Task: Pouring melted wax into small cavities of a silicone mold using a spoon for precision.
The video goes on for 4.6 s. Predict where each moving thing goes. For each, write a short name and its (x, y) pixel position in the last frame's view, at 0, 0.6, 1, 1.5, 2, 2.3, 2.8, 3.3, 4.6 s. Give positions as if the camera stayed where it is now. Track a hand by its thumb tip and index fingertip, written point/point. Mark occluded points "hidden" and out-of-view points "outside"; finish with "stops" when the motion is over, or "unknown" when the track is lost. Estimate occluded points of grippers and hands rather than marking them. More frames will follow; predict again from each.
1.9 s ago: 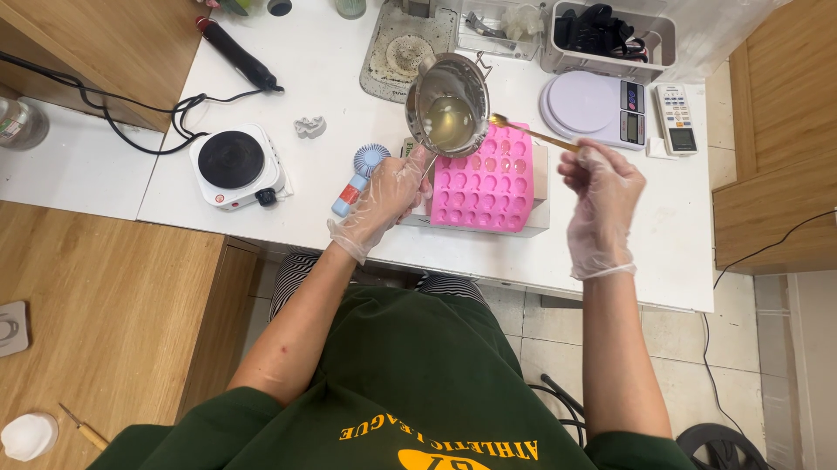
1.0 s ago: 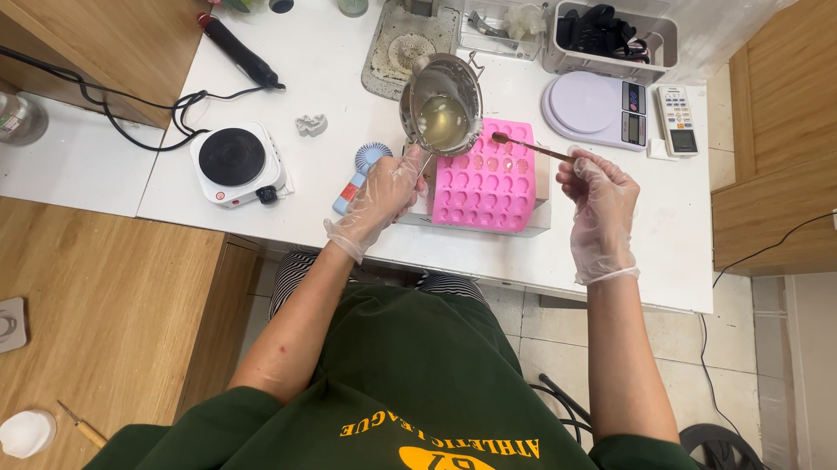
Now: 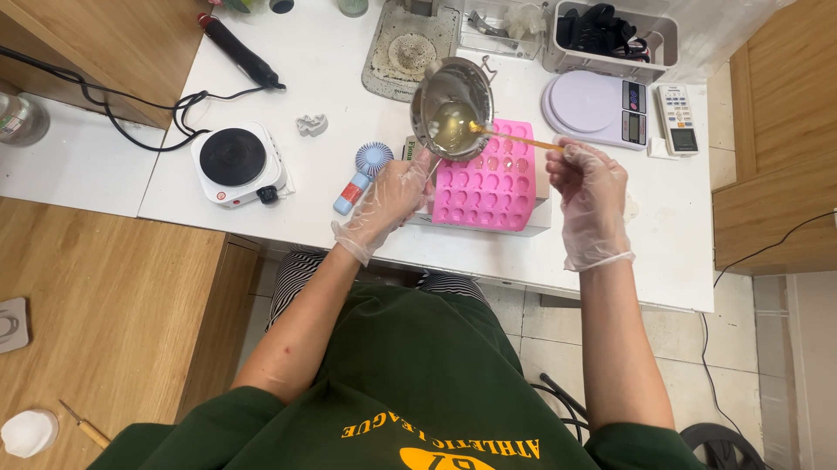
steel melting pot with handle: (452, 108) (442, 104) (455, 108) (450, 110) (439, 104) (447, 107) (455, 112) (435, 104) (435, 103)
long gold spoon: (522, 138) (546, 149) (526, 135) (528, 137) (542, 152) (542, 132) (513, 140) (541, 151) (543, 145)
right hand: (572, 151)/(560, 142) (586, 161)/(578, 152) (573, 144)/(565, 137) (578, 151)/(567, 142) (583, 163)/(575, 155) (589, 146)/(580, 138) (564, 148)/(553, 141) (584, 162)/(577, 153) (586, 154)/(580, 147)

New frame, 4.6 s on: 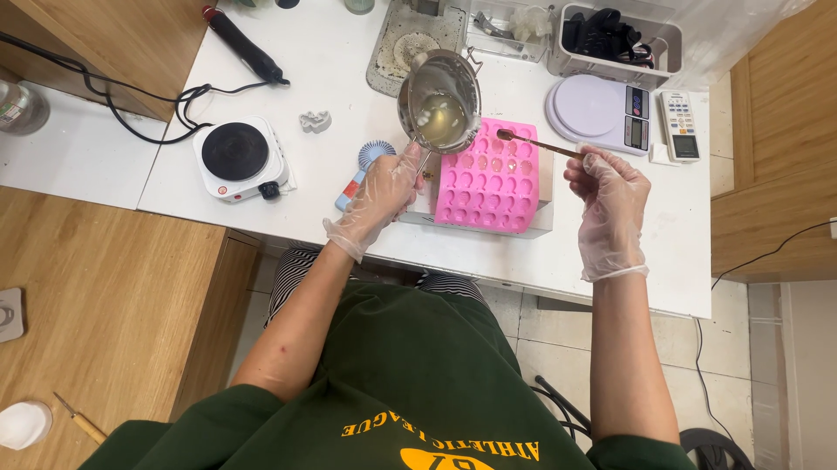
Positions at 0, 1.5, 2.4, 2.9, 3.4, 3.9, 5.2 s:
steel melting pot with handle: (439, 102) (431, 100) (438, 106) (433, 103) (456, 113) (431, 104) (439, 106)
long gold spoon: (547, 146) (537, 144) (528, 136) (537, 144) (504, 144) (536, 141) (528, 135)
left hand: (416, 143)/(415, 193) (408, 139)/(409, 191) (415, 146)/(414, 196) (410, 144)/(411, 193) (432, 153)/(428, 199) (409, 145)/(410, 194) (416, 146)/(414, 197)
right hand: (589, 157)/(583, 150) (580, 154)/(573, 146) (576, 147)/(565, 139) (579, 154)/(571, 147) (547, 148)/(538, 141) (582, 152)/(574, 145) (578, 148)/(567, 139)

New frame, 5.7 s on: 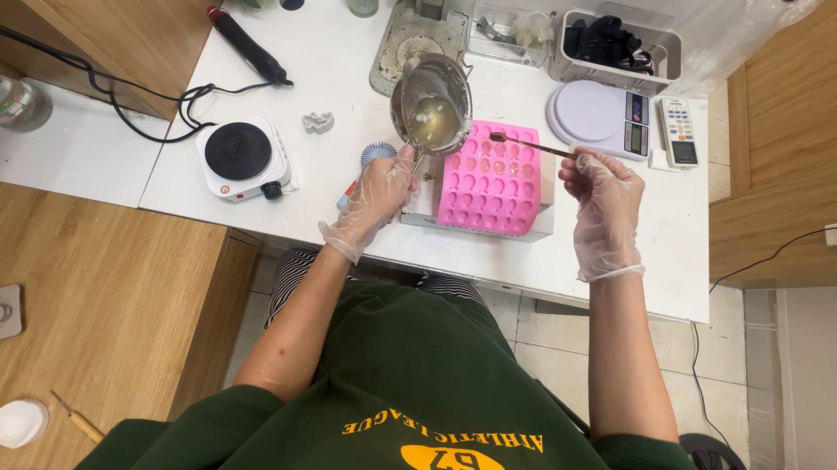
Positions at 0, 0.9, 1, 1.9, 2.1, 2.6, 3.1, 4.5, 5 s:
steel melting pot with handle: (432, 104) (441, 112) (430, 108) (434, 105) (452, 113) (445, 115) (429, 106) (450, 114) (417, 106)
long gold spoon: (539, 146) (532, 141) (536, 144) (531, 139) (516, 136) (531, 146) (532, 157) (505, 141) (520, 149)
left hand: (409, 144)/(410, 193) (417, 151)/(415, 201) (409, 148)/(408, 196) (411, 145)/(411, 196) (427, 153)/(423, 203) (421, 153)/(417, 203) (406, 147)/(407, 196) (425, 153)/(421, 205) (396, 146)/(399, 195)
right hand: (584, 159)/(577, 150) (581, 153)/(570, 145) (584, 155)/(574, 147) (575, 151)/(566, 146) (561, 144)/(550, 139) (579, 157)/(568, 149) (573, 163)/(564, 158) (556, 146)/(545, 139) (560, 153)/(552, 148)

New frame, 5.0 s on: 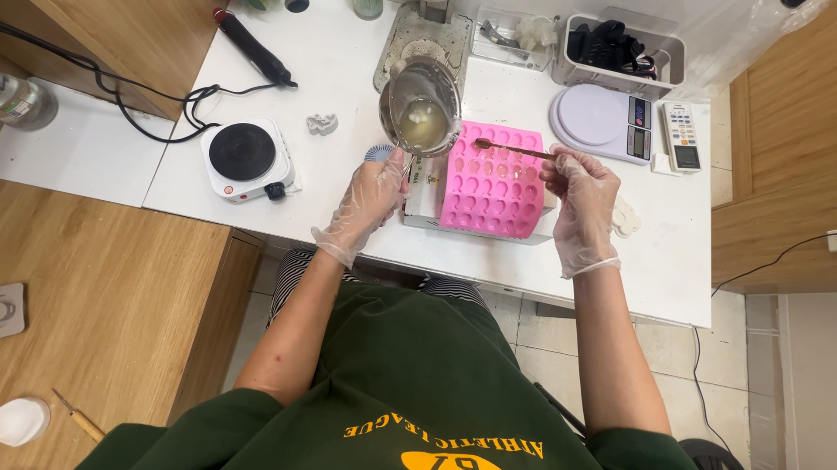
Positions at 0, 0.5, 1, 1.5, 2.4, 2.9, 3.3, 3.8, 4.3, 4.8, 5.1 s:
steel melting pot with handle: (421, 107) (439, 113) (430, 113) (430, 111) (422, 108) (434, 110) (440, 114) (423, 107) (446, 117) (430, 113) (430, 113)
long gold spoon: (523, 151) (504, 140) (520, 143) (521, 138) (525, 149) (510, 134) (497, 143) (524, 153) (498, 144) (524, 147) (522, 150)
left hand: (400, 147)/(402, 195) (415, 154)/(414, 204) (409, 154)/(407, 202) (408, 151)/(408, 201) (402, 147)/(403, 197) (411, 150)/(410, 200) (416, 154)/(413, 203) (402, 147)/(402, 196) (421, 156)/(419, 205) (409, 153)/(409, 202) (410, 152)/(408, 202)
right hand: (563, 156)/(554, 151) (547, 144)/(538, 138) (566, 154)/(557, 146) (568, 148)/(559, 142) (565, 157)/(556, 151) (556, 141)/(546, 136) (546, 153)/(535, 145) (563, 164)/(555, 156) (541, 150)/(531, 143) (570, 158)/(561, 151) (565, 160)/(557, 154)

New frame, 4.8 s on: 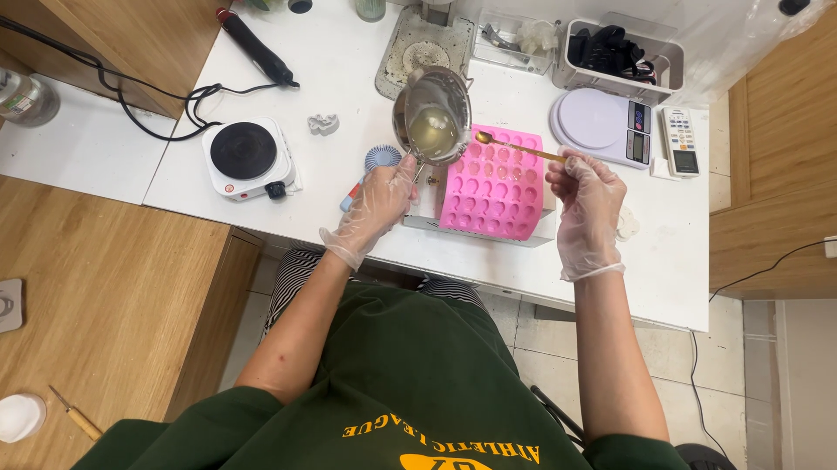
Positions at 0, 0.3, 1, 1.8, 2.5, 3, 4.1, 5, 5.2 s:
steel melting pot with handle: (433, 115) (432, 114) (449, 120) (429, 112) (425, 112) (406, 106) (421, 112) (435, 115) (429, 115)
long gold spoon: (526, 149) (524, 152) (495, 149) (524, 137) (496, 140) (510, 145) (514, 145) (488, 140) (496, 141)
left hand: (411, 154)/(410, 203) (412, 154)/(410, 203) (427, 160)/(421, 209) (409, 151)/(407, 200) (402, 151)/(403, 198) (387, 146)/(389, 195) (400, 150)/(400, 198) (412, 155)/(410, 205) (408, 156)/(407, 202)
right hand: (572, 160)/(563, 153) (567, 162)/(559, 157) (542, 152)/(533, 147) (575, 147)/(565, 141) (546, 147)/(537, 140) (554, 152)/(545, 145) (558, 158)/(549, 149) (532, 146)/(524, 140) (545, 152)/(536, 144)

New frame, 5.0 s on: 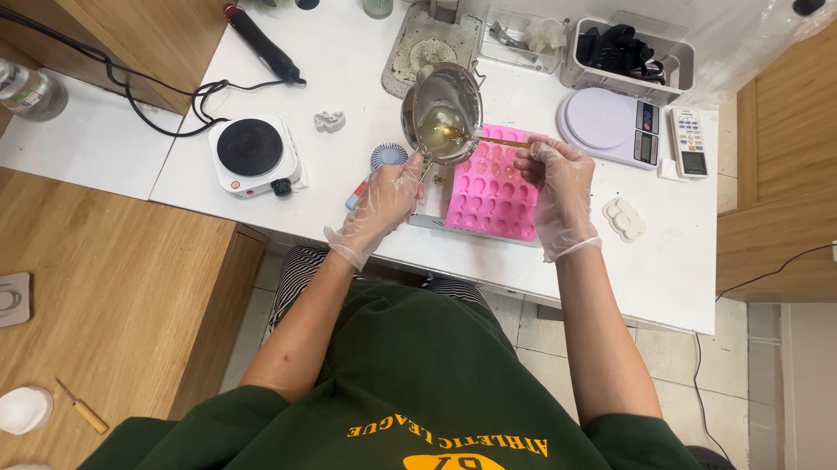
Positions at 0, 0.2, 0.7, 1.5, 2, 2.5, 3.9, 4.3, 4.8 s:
steel melting pot with handle: (442, 114) (435, 113) (422, 109) (445, 115) (422, 109) (439, 110) (431, 111) (450, 117) (421, 109)
long gold spoon: (494, 140) (502, 141) (520, 153) (497, 143) (519, 152) (505, 135) (514, 129) (495, 136) (520, 146)
left hand: (419, 153)/(415, 203) (414, 154)/(412, 200) (400, 146)/(400, 195) (420, 154)/(417, 204) (402, 148)/(401, 196) (415, 152)/(413, 199) (409, 151)/(407, 198) (426, 158)/(420, 207) (400, 147)/(400, 197)
right hand: (539, 147)/(530, 140) (551, 153)/(542, 144) (559, 167)/(551, 157) (544, 150)/(535, 144) (562, 163)/(554, 154) (550, 143)/(540, 135) (562, 138)/(552, 131) (541, 141)/(531, 133) (566, 156)/(557, 147)

